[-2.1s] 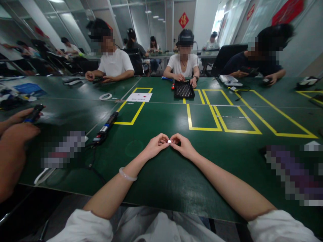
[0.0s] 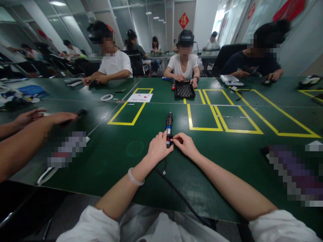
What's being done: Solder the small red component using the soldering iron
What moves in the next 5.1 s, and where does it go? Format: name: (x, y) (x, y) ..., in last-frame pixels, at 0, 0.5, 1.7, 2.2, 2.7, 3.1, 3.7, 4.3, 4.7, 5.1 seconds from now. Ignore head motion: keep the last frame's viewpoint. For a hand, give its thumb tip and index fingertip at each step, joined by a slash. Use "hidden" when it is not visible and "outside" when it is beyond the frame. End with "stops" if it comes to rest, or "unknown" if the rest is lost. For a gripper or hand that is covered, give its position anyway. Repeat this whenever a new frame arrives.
black corded soldering tool with blue label: (169, 131) (168, 130) (107, 127) stops
left hand: (172, 145)/(168, 133) (173, 142)/(166, 133) (110, 136)/(102, 131) (107, 132)/(101, 133) (169, 139)/(171, 136) (169, 140)/(171, 136) (171, 143)/(171, 141) stops

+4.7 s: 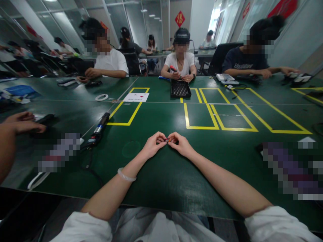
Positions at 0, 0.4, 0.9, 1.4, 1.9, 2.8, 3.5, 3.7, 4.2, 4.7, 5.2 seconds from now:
black corded soldering tool with blue label: (99, 129) (99, 129) (99, 129) (100, 127) (105, 127) (171, 130) (169, 131) stops
left hand: (168, 142)/(166, 140) (167, 142)/(166, 140) (156, 131)/(158, 131) (107, 136)/(98, 132) (114, 137)/(107, 132) (170, 145)/(168, 132) (169, 146)/(167, 132) (169, 146)/(167, 132) (170, 146)/(166, 132) (170, 144)/(166, 132) (166, 144)/(164, 132)

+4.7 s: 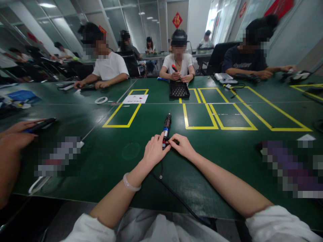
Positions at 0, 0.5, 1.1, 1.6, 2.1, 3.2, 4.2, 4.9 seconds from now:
black corded soldering tool with blue label: (166, 132) (165, 132) (128, 131) (99, 131) stops
small red component: (167, 143) (165, 143) (127, 141) (99, 140) (107, 131) (165, 143) stops
left hand: (169, 145)/(165, 133) (166, 145)/(163, 133) (130, 141)/(125, 132) (102, 141)/(95, 134) (114, 133)/(111, 133) (166, 144)/(165, 147) (163, 144)/(163, 142) (102, 142)/(94, 137)
right hand: (170, 141)/(171, 144) (170, 141)/(168, 140) (171, 142)/(168, 143) (170, 142)/(168, 143) (170, 142)/(168, 144) (166, 146)/(166, 143) stops

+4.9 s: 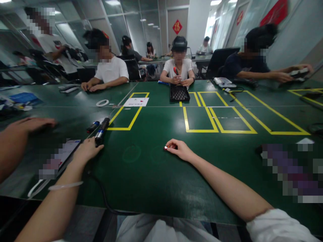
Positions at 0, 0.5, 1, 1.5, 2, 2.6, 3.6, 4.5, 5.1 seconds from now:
black corded soldering tool with blue label: (100, 134) (118, 133) (142, 133) (165, 135) (164, 136) (166, 135) (111, 135) (103, 133) (101, 133)
small red component: (165, 148) (165, 148) (166, 147) (167, 147) (166, 146) (166, 146) (110, 145) (100, 143) hidden

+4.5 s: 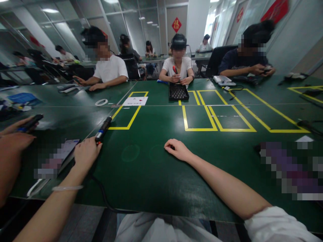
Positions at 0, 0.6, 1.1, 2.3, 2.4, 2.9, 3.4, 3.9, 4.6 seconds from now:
small red component: (99, 143) hidden hidden (164, 146) stops
left hand: (102, 143)/(95, 140) (98, 140)/(92, 142) (146, 139)/(146, 139) (164, 148)/(164, 147) (164, 147)/(164, 148) (164, 147)/(164, 153) stops

